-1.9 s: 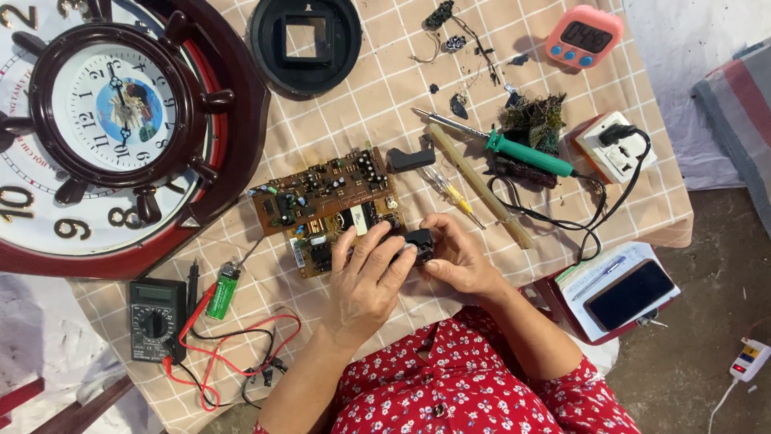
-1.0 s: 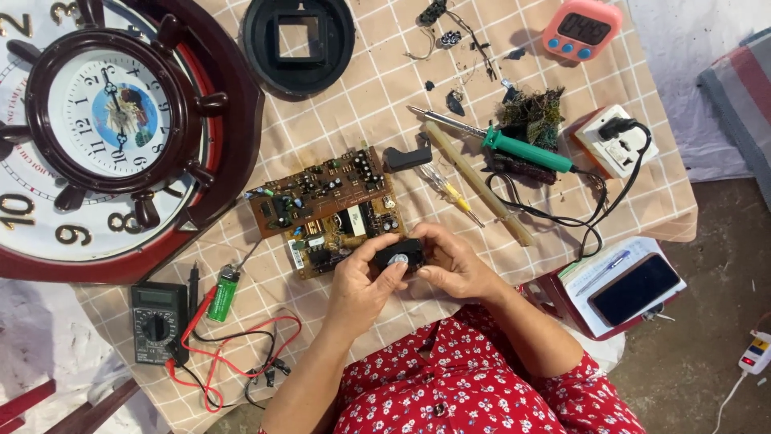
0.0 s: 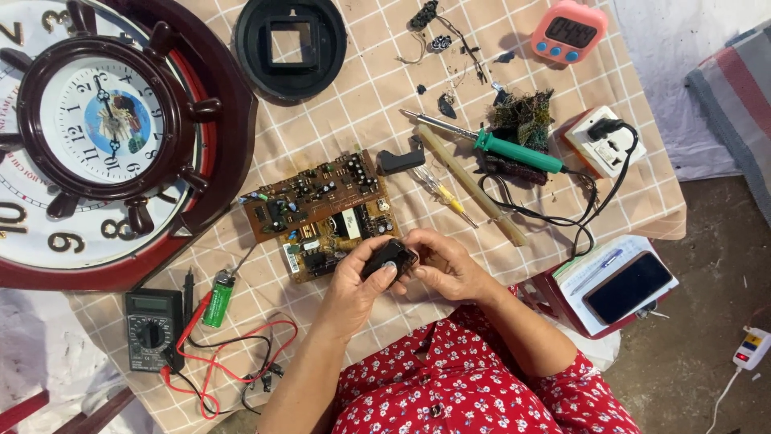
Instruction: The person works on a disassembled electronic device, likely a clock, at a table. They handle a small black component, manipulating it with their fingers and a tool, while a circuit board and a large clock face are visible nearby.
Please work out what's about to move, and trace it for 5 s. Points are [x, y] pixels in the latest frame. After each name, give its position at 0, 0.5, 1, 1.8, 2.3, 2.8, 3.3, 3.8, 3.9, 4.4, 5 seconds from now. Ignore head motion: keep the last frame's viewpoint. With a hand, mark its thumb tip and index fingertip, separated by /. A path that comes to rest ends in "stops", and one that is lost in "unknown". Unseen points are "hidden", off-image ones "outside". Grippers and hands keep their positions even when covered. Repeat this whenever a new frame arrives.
black clock movement box: [387, 259] [386, 253] [389, 239] [389, 244] [383, 234] [391, 232] [385, 231] stops
left hand: [394, 268]/[396, 240] [391, 262]/[392, 234] [385, 245]/[392, 217] [383, 256]/[390, 220] [358, 230]/[383, 201] [380, 253]/[384, 206] [382, 255]/[379, 206] [373, 243]/[377, 203] [373, 242]/[379, 204] [384, 250]/[384, 211] [390, 254]/[379, 209]
right hand: [412, 272]/[399, 247] [416, 269]/[404, 241] [417, 259]/[409, 223] [420, 258]/[409, 225] [422, 249]/[414, 234] [409, 251]/[411, 237] [394, 244]/[396, 241] [404, 237]/[399, 244] [402, 238]/[398, 245] [403, 239]/[398, 246] [397, 247]/[402, 250]

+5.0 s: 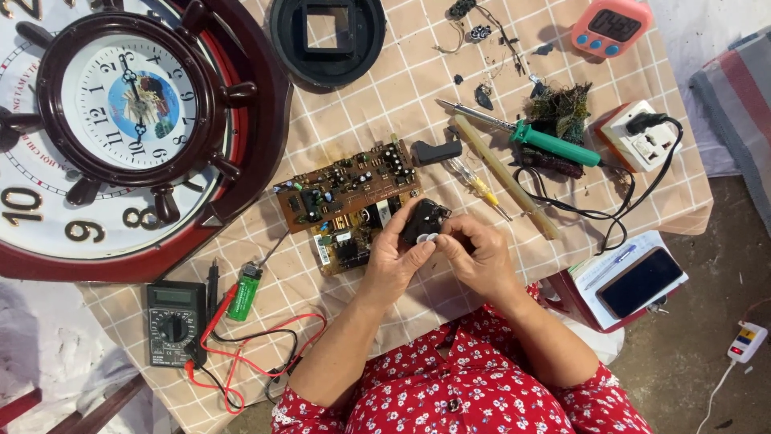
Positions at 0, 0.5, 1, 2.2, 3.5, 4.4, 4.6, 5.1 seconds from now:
left hand: [431, 244]/[418, 199] [424, 242]/[418, 204] [431, 244]/[426, 206] [416, 240]/[425, 210] [421, 241]/[421, 202] [431, 247]/[428, 206] stops
right hand: [437, 237]/[441, 240] [457, 228]/[453, 222] [448, 247]/[440, 222] [452, 246]/[440, 216] [440, 253]/[438, 232] [449, 250]/[448, 243] [454, 252]/[446, 246] [460, 249]/[457, 245]

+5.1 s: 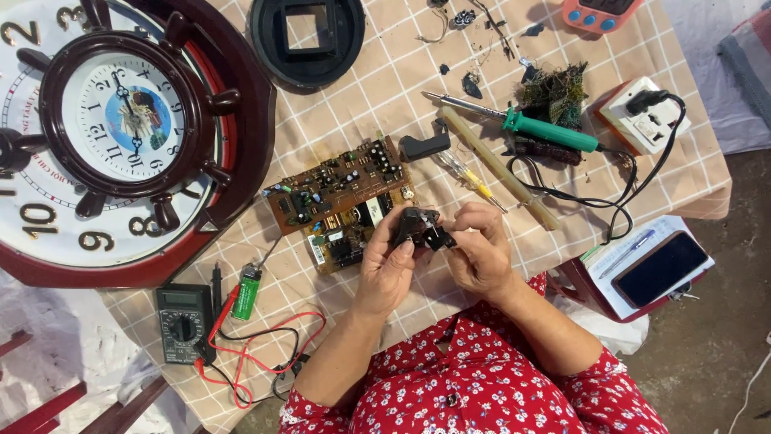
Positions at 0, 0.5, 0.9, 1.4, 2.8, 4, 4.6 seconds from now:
black clock movement box: [414, 227] [418, 232] [418, 224] [414, 222] [405, 225] [385, 235] [392, 237]
small black plastic cover piece: hidden hidden hidden hidden [435, 238] [451, 220] [437, 193]
left hand: [413, 246]/[406, 206] [418, 247]/[415, 210] [419, 245]/[411, 206] [415, 244]/[404, 206] [421, 243]/[403, 206] [390, 246]/[398, 222] [410, 245]/[397, 223]
right hand: [446, 245]/[444, 240] [456, 244]/[454, 241] [448, 232]/[446, 235] [447, 228]/[448, 200] [452, 228]/[447, 227] [471, 211]/[464, 207] [431, 244]/[425, 225]

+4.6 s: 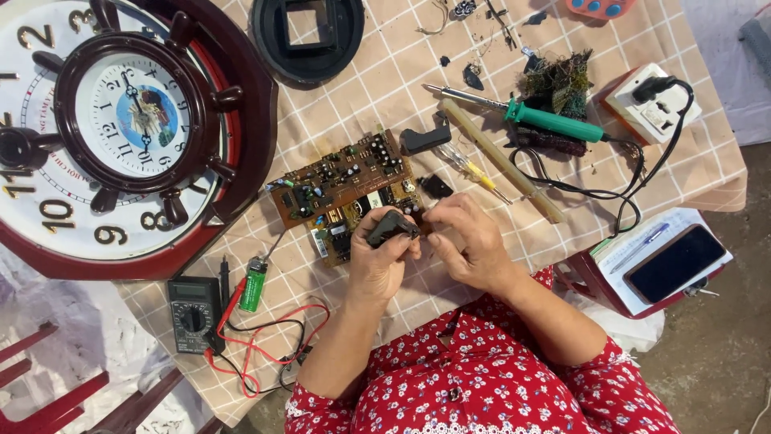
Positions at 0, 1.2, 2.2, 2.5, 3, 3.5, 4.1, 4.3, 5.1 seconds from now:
black clock movement box: [392, 230] [437, 288] [415, 243] [420, 240] [421, 240] [376, 230] [373, 229] [371, 228] [383, 234]
left hand: [409, 237]/[397, 216] [419, 313]/[437, 291] [426, 250]/[426, 230] [421, 251]/[428, 221] [426, 250]/[433, 225] [356, 236]/[376, 197] [350, 227]/[382, 196] [349, 226]/[380, 195] [360, 235]/[390, 198]
right hand: [430, 236]/[425, 218] [448, 281]/[438, 268] [435, 250]/[436, 239] [435, 242]/[438, 233] [442, 232]/[439, 240] [491, 188]/[483, 186] [437, 186]/[436, 178] [455, 181]/[448, 174] [442, 214]/[436, 214]

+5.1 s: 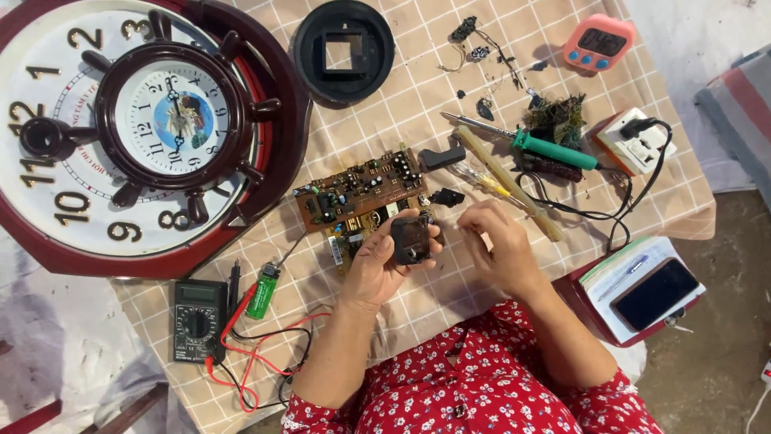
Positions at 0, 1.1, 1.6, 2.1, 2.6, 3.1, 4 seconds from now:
black clock movement box: [410, 240] [411, 236] [422, 241] [421, 239] [418, 238] [417, 238] [431, 244]
left hand: [390, 238]/[416, 208] [396, 245]/[411, 213] [415, 261]/[419, 222] [414, 258]/[418, 221] [414, 255]/[416, 217] [397, 239]/[418, 214] [416, 244]/[430, 225]
right hand: [461, 226]/[456, 226] [444, 248]/[445, 249] [433, 250]/[434, 249] [438, 250]/[435, 250] [448, 245]/[439, 242] [471, 240]/[462, 242] [436, 236]/[440, 224]

